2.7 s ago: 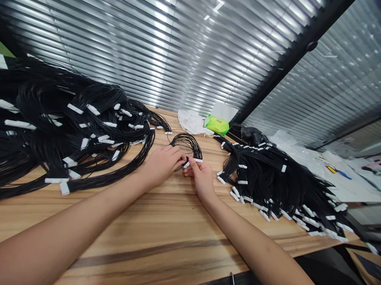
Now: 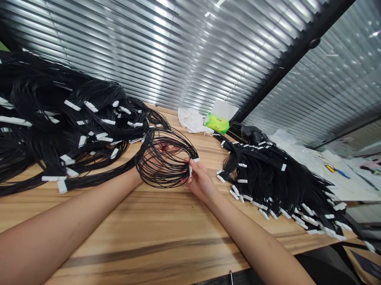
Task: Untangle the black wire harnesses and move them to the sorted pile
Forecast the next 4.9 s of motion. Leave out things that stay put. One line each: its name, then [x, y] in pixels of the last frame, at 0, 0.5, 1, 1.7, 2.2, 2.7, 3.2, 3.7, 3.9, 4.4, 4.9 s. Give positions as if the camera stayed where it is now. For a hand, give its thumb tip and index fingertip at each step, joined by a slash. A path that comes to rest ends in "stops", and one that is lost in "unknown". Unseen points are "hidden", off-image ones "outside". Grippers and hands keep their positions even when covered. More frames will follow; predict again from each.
black wire harness with white connectors: [167, 158] [159, 166] [160, 168] [159, 168] [159, 168] [159, 167] [177, 150] [189, 142] [190, 142] [190, 146] [188, 147]
right hand: [190, 160]/[186, 162] [183, 164]/[177, 171] [180, 166]/[172, 172] [181, 167]/[171, 173] [181, 167]/[169, 170] [181, 167]/[170, 169] [194, 156]/[187, 158] [203, 153]/[194, 152] [203, 154]/[195, 153] [199, 153]/[191, 152] [195, 154]/[188, 152]

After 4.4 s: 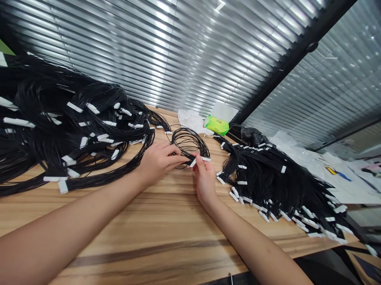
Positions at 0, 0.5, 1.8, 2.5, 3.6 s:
left hand: [184, 160]/[187, 159] [183, 161]/[186, 159] [186, 171]/[186, 171] [174, 156]/[181, 158] [170, 142]/[166, 135]
right hand: [198, 155]/[191, 153] [195, 156]/[188, 154] [199, 152]/[196, 149] [196, 154]/[198, 155] [199, 153]/[201, 151]

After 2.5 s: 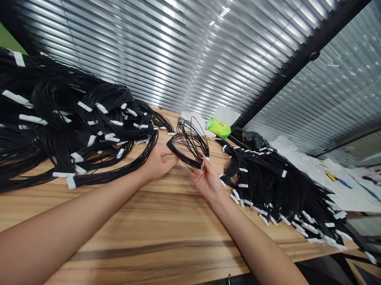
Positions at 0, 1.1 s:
left hand: [178, 156]/[185, 159] [175, 143]/[171, 136]

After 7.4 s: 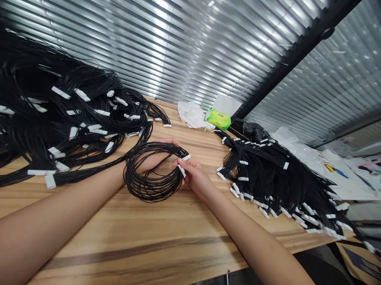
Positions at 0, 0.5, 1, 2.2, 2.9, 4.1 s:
black wire harness with white connectors: [156, 171] [153, 173] [176, 147] [185, 145] stops
left hand: [179, 152]/[179, 152] [182, 157]/[182, 159] [159, 123]/[168, 128] [182, 149]/[181, 149] [180, 148]/[182, 146] [181, 151]/[181, 150]
right hand: [179, 159]/[173, 166] [175, 163]/[169, 172] [196, 149]/[188, 150] [195, 148]/[189, 149] stops

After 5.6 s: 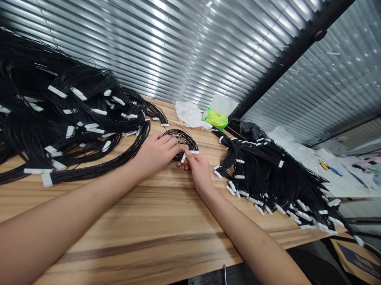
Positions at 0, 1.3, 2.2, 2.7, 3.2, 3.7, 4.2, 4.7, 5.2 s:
black wire harness with white connectors: [179, 145] [173, 145] [164, 150] [171, 147] [164, 161] [154, 172] [177, 143] [178, 143] [180, 142]
left hand: [177, 151]/[177, 152] [157, 129]/[158, 127] [153, 121]/[157, 122] [159, 120]/[167, 118] [152, 117]/[162, 124] [152, 113]/[158, 119] [156, 125]/[158, 113] [178, 152]/[177, 151] [176, 148]/[174, 150]
right hand: [185, 148]/[179, 154] [184, 150]/[176, 151] [175, 155]/[168, 159] [187, 148]/[183, 148] [182, 159]/[177, 160] [175, 164]/[169, 167] [187, 147]/[183, 146] stops

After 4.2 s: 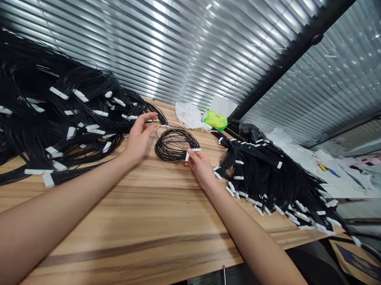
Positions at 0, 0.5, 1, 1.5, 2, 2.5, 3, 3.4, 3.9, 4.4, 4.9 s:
black wire harness with white connectors: [177, 144] [178, 144] [180, 143] [178, 144] [164, 153] [170, 147] [170, 146] [165, 151] [164, 151] [162, 154] [162, 156]
left hand: [156, 126]/[158, 115] [178, 153]/[177, 152] [176, 149]/[174, 151] [166, 140]/[165, 140] [151, 121]/[151, 116] [155, 125]/[160, 121] [162, 131]/[164, 117] [162, 128]/[158, 121] [175, 145]/[183, 140] [177, 154]/[192, 150] [179, 156]/[193, 154]
right hand: [187, 148]/[183, 147] [186, 150]/[181, 149] [188, 148]/[183, 147] [188, 149]/[182, 148] [176, 157]/[170, 157] [182, 152]/[176, 152] [182, 152]/[177, 152] [176, 157]/[170, 158] [175, 158]/[173, 163] [175, 158]/[178, 170] [175, 158]/[178, 169]

